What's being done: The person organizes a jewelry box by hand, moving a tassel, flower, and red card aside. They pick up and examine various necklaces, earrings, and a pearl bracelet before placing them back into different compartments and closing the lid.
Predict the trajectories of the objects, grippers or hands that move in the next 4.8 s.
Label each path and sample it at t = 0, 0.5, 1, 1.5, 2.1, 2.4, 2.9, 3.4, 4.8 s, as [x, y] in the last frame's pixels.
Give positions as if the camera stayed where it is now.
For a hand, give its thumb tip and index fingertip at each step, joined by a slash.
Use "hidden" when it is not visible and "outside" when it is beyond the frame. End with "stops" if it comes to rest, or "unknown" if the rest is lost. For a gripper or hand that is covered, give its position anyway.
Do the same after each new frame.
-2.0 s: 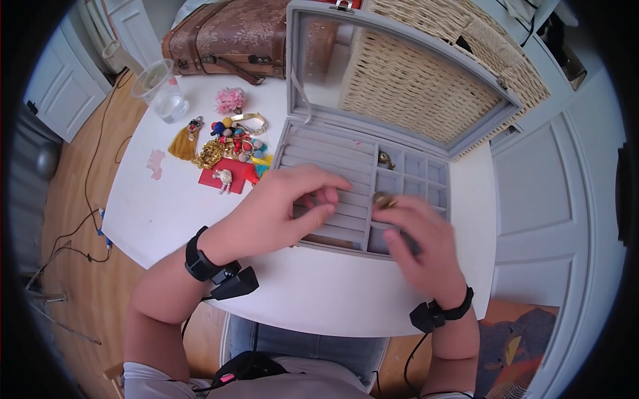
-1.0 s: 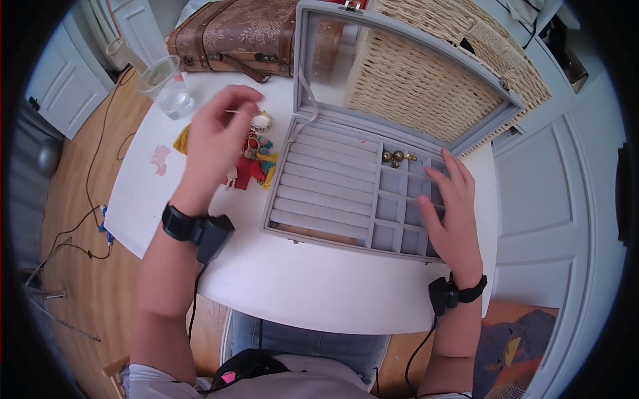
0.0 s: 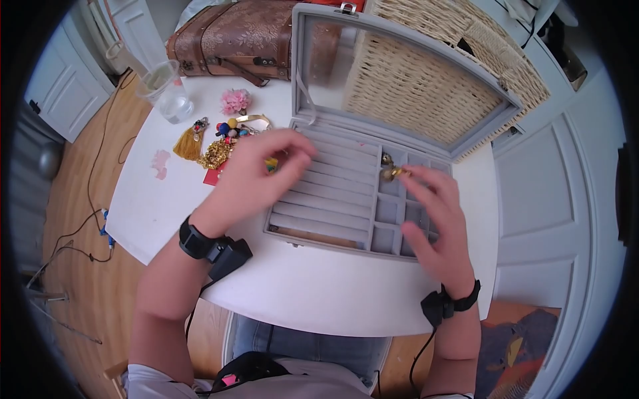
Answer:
gold ball earring: [391, 173] [347, 215] [356, 231] [355, 232] [343, 227] [345, 234] [349, 229] [358, 231] [398, 161]
left hand: [301, 156]/[304, 150] [338, 225]/[347, 213] [343, 241]/[361, 227] [341, 242]/[359, 228] [333, 241]/[354, 228] [332, 244]/[357, 230] [344, 237]/[357, 229] [345, 239]/[357, 233] [259, 121]/[271, 122]
right hand: [404, 221]/[405, 177] [384, 234]/[377, 207] [376, 236]/[383, 207] [376, 238]/[381, 206] [368, 240]/[369, 209] [368, 241]/[368, 226] [379, 233]/[382, 224] [390, 228]/[394, 220] [418, 206]/[416, 186]

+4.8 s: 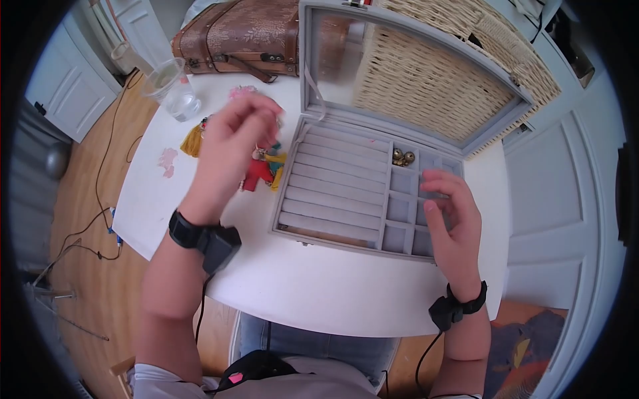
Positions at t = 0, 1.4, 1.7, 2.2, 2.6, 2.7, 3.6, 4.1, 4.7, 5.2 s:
beaded earring with yellow and teal tassels: [270, 152] [266, 145] [271, 130] [266, 119] [272, 122] [294, 135] [360, 210] [371, 205] [377, 201] [376, 198]
left hand: [267, 117]/[280, 118] [253, 147]/[262, 135] [260, 132]/[266, 117] [260, 124]/[264, 110] [262, 125]/[270, 109] [273, 136]/[287, 120] [341, 214]/[352, 200] [342, 212]/[347, 202] [344, 208]/[353, 184] [342, 200]/[350, 171]
right hand: [430, 204]/[428, 184] [408, 219]/[405, 215] [409, 219]/[406, 214] [407, 221]/[405, 216] [405, 223]/[405, 217] [405, 224]/[404, 218] [382, 249]/[374, 230] [391, 237]/[382, 219] [398, 231]/[390, 212] [401, 229]/[396, 208]

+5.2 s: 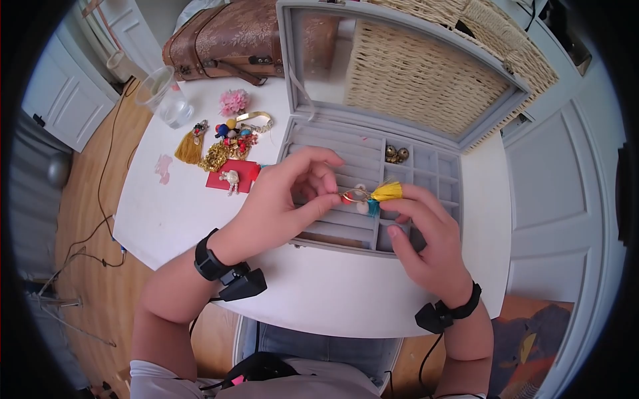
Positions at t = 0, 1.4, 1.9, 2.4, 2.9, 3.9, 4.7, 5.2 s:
beaded earring with yellow and teal tassels: [367, 198] [371, 209] [363, 223] [365, 233] [364, 237] [372, 242] [370, 239] [346, 209]
left hand: [332, 201]/[339, 171] [339, 203]/[339, 201] [335, 195]/[339, 197] [338, 201]/[342, 204] [340, 207]/[344, 209] [348, 245]/[359, 230] [344, 227]/[354, 219] [335, 204]/[344, 195]
right hand: [395, 229]/[388, 207] [392, 230]/[382, 215] [384, 240]/[380, 215] [386, 237]/[379, 226] [394, 228]/[394, 204] [384, 242]/[390, 231] [372, 251]/[382, 236] [398, 222]/[405, 200]

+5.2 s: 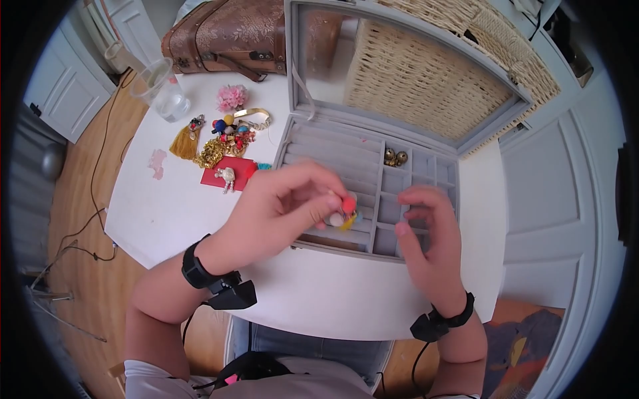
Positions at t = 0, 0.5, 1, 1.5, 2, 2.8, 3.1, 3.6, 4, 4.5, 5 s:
beaded earring with yellow and teal tassels: [345, 212] [418, 212] [423, 165] stops
multicolored pom-pom accessory: [226, 126] [226, 126] [226, 126] [226, 126] [226, 126] [226, 126] [226, 126] [226, 126] [223, 126] [221, 126] [247, 111]
left hand: [334, 207]/[343, 197] [340, 219]/[355, 210] [327, 203]/[334, 204] [325, 202]/[331, 204] [324, 205]/[330, 207] [302, 168]/[308, 174] [295, 161]/[301, 165] [204, 100]/[208, 89] [221, 122]/[229, 106] [217, 131]/[227, 116] [241, 116]/[247, 101]
right hand: [396, 226]/[404, 204] [401, 217]/[411, 200] [433, 166]/[439, 147] [435, 173]/[434, 161] [437, 177]/[433, 171] [428, 182]/[426, 165] [426, 184]/[423, 168] [436, 190]/[434, 164] [429, 193]/[426, 165] stops

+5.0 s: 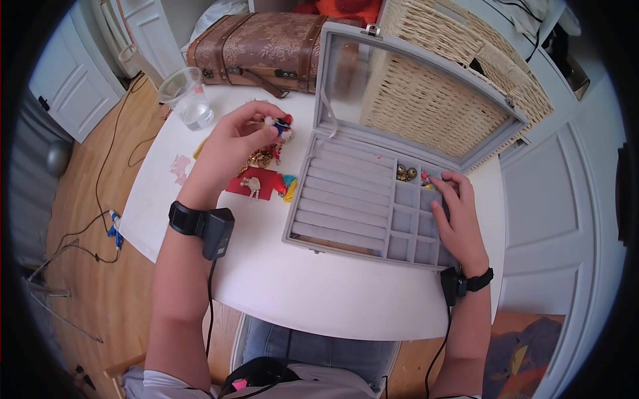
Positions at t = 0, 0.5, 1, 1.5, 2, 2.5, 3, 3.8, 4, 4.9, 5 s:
multicolored pom-pom accessory: [279, 126] [346, 184] [448, 178] [453, 185] stops
red, teal and yellow tassel earring: [286, 187] [286, 187] [286, 187] [286, 187] [284, 181] [298, 151] [346, 209] [445, 160] [434, 172] [427, 179] [427, 179]
left hand: [272, 129]/[278, 116] [334, 181]/[340, 173] [335, 180]/[344, 182] [268, 184]/[275, 164] [266, 175]/[275, 168] [276, 142]/[278, 135] [337, 193]/[340, 186] [354, 222]/[356, 221] [354, 223]/[356, 223] [354, 233]/[354, 232] [354, 234]/[354, 232]
right hand: [436, 205]/[435, 181] [434, 219]/[430, 193] [455, 206]/[448, 194] [459, 201]/[457, 190] [460, 197]/[460, 188] [452, 201]/[456, 184] [418, 240]/[415, 215] [442, 195]/[446, 169] [438, 200]/[439, 181] [438, 193]/[430, 179] [439, 192]/[432, 176]

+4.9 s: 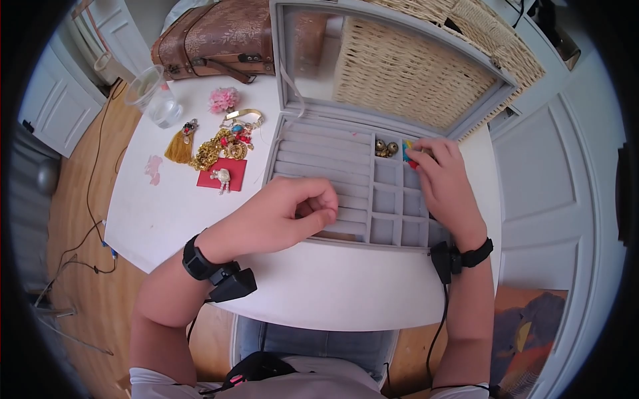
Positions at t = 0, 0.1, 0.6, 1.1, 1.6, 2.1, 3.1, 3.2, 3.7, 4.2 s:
white pearl brooch: [222, 178] [222, 178] [222, 178] [222, 178] [222, 178] [222, 178] hidden hidden [263, 129] [302, 167]
left hand: [329, 219]/[330, 217] [329, 219]/[329, 218] [328, 222]/[329, 220] [328, 222]/[330, 220] [329, 222]/[329, 220] [246, 139]/[247, 137] [232, 139]/[233, 126] [238, 122]/[234, 107] [254, 117]/[270, 119] [299, 155]/[314, 152]
right hand: [422, 168]/[413, 153] [424, 166]/[414, 150] [434, 170]/[426, 161] [425, 161]/[425, 151] [428, 166]/[418, 158] [435, 172]/[433, 157] [439, 164]/[447, 139] [447, 161]/[456, 138] [466, 161]/[464, 149] [411, 203]/[405, 187]

